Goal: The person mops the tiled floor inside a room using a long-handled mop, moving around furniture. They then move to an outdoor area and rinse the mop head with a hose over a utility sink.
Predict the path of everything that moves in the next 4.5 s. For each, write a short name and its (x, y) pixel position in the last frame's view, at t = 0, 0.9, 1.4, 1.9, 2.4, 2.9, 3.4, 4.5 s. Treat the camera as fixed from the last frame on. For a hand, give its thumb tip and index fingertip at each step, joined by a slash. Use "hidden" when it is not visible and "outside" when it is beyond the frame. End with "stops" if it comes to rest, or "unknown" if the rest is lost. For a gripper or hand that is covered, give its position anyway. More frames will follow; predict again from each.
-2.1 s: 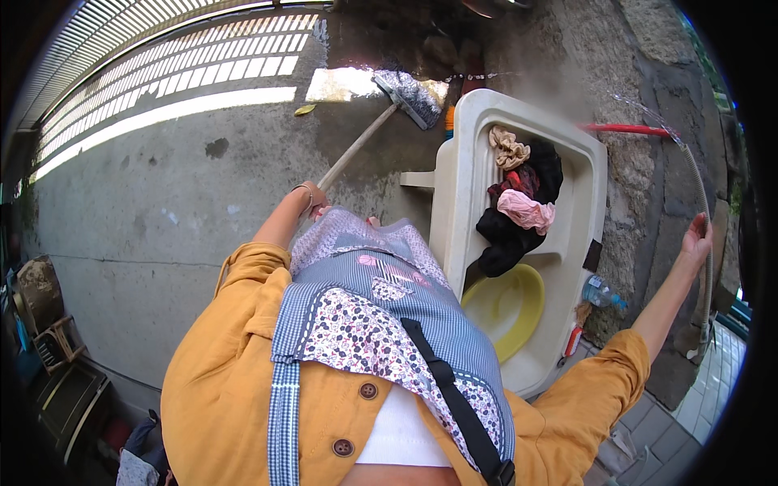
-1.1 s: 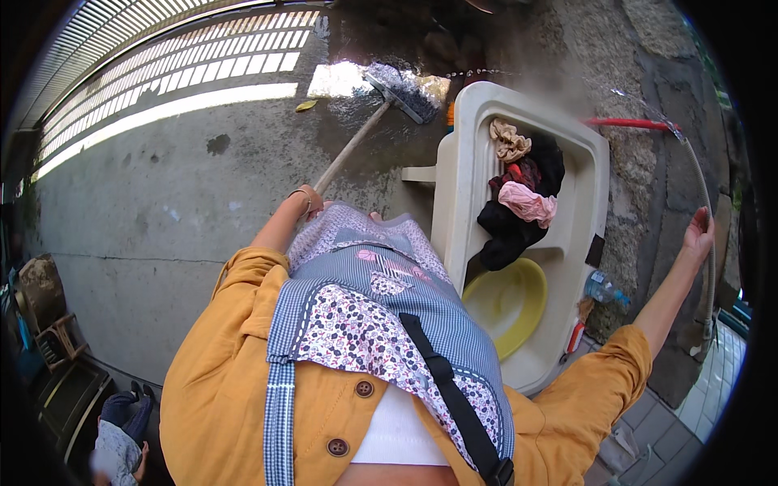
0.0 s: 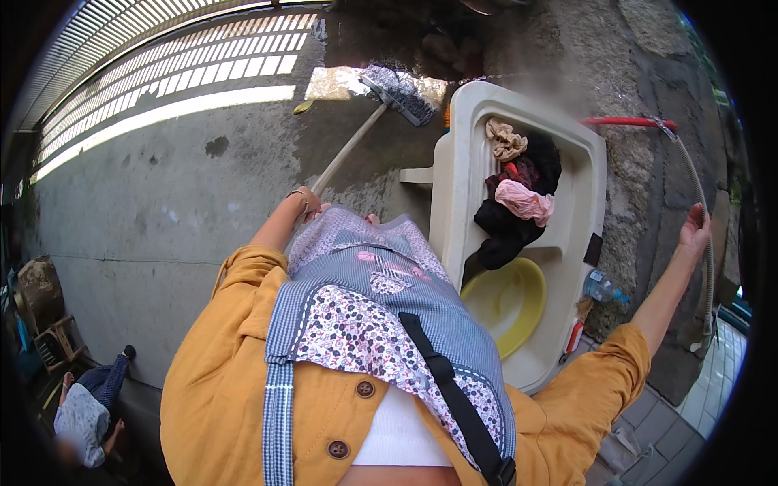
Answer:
long-handled mop with dark head: (360, 134) (359, 140) (360, 134) (358, 134) (360, 135) (362, 136) (356, 138) (311, 194)
grey corrugated hose: (706, 216) (697, 222) (698, 236) stops
left hand: (313, 214)/(309, 218) (306, 208)/(303, 210) (301, 207)/(297, 209) (299, 205)/(296, 204) (300, 205)/(296, 204) (299, 205)/(295, 205) (305, 207)/(302, 209) (258, 313)/(249, 307)
right hand: (704, 212)/(702, 206) (691, 216)/(688, 215) (686, 289)/(684, 290) (706, 342)/(699, 343) (696, 340)/(704, 334) (705, 332)/(701, 333) (714, 327)/(703, 334) (319, 197)/(326, 205)

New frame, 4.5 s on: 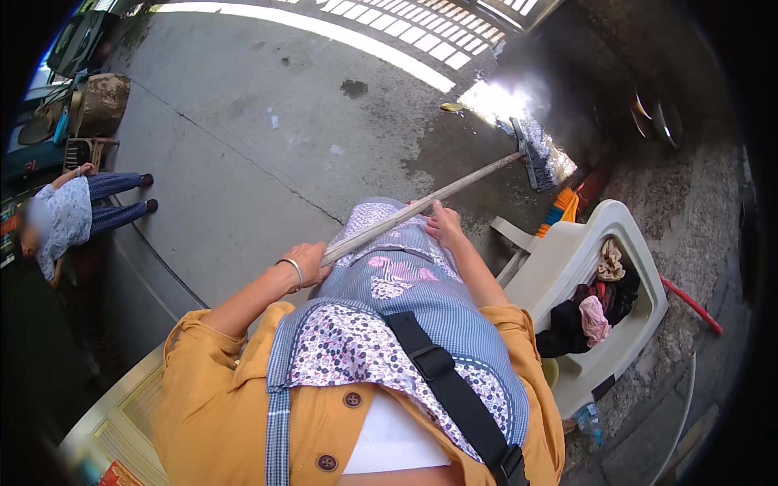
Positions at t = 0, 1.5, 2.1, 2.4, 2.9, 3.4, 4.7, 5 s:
long-handled mop with dark head: (438, 197) (376, 207) (396, 191) (399, 183) (393, 188) (360, 199) (371, 169) (374, 171)
left hand: (327, 268)/(321, 256) (216, 313)/(211, 307) (246, 303)/(239, 296) (244, 296)/(238, 290) (237, 292)/(232, 286) (199, 291)/(195, 288) (207, 264)/(203, 260) (214, 263)/(208, 257)
right hand: (436, 202)/(434, 211) (356, 209)/(352, 219) (382, 197)/(381, 205) (382, 193)/(380, 201) (375, 196)/(373, 203) (330, 204)/(326, 212) (356, 183)/(357, 188) (360, 182)/(360, 186)

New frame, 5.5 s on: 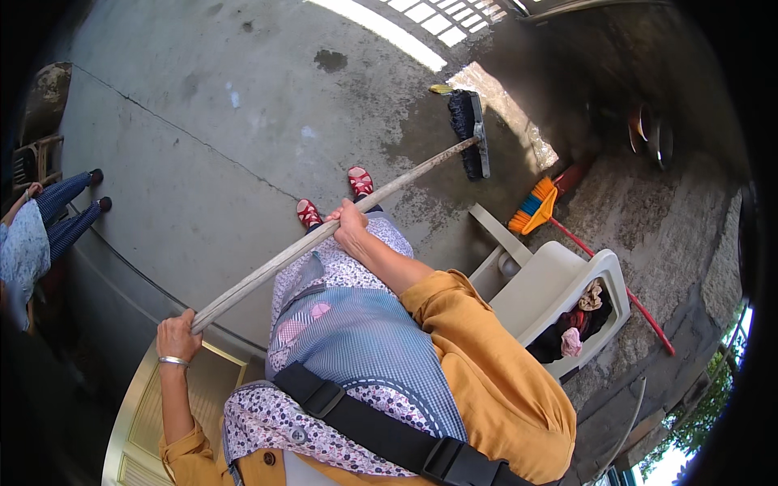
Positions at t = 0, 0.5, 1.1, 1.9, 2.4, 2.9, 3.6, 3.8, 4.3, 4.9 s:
long-handled mop with dark head: (374, 198) (363, 212) (343, 230) (387, 202) (390, 203) (384, 213) (375, 217) (377, 217) (375, 216) (356, 233)
left hand: (202, 326)/(196, 324) (194, 325)/(189, 325) (175, 328)/(170, 328) (231, 326)/(226, 324) (227, 342)/(221, 338) (221, 346)/(214, 345) (220, 347)/(215, 348) (223, 346)/(217, 345) (208, 341)/(204, 340) (176, 341)/(171, 342)
right hand: (346, 199)/(347, 206) (331, 211)/(331, 219) (304, 228)/(300, 236) (360, 199)/(358, 206) (359, 205)/(360, 212) (358, 207)/(359, 215) (352, 209)/(353, 216) (352, 208)/(353, 214) (346, 212)/(345, 219) (343, 216)/(339, 227)

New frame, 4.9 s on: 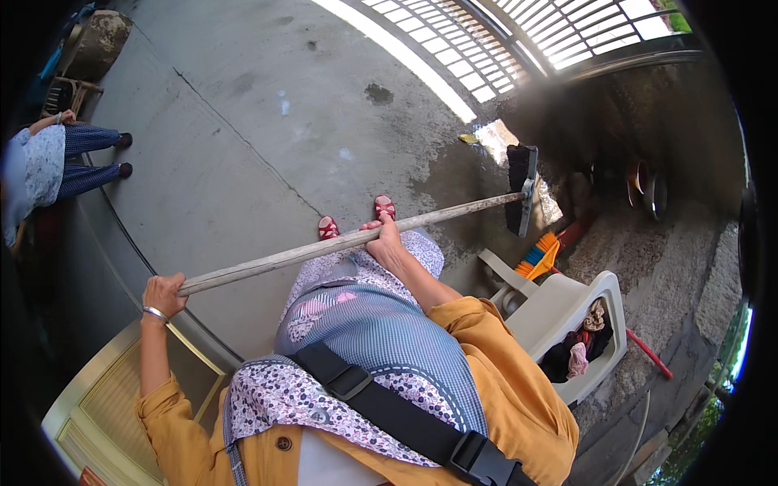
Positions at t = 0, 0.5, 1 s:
long-handled mop with dark head: (401, 225) (339, 246) (302, 216)
left hand: (185, 293)/(179, 292) (199, 323)/(195, 321) (175, 329)/(171, 323)
right hand: (384, 215)/(380, 223) (378, 208)/(378, 215) (360, 162)/(359, 169)

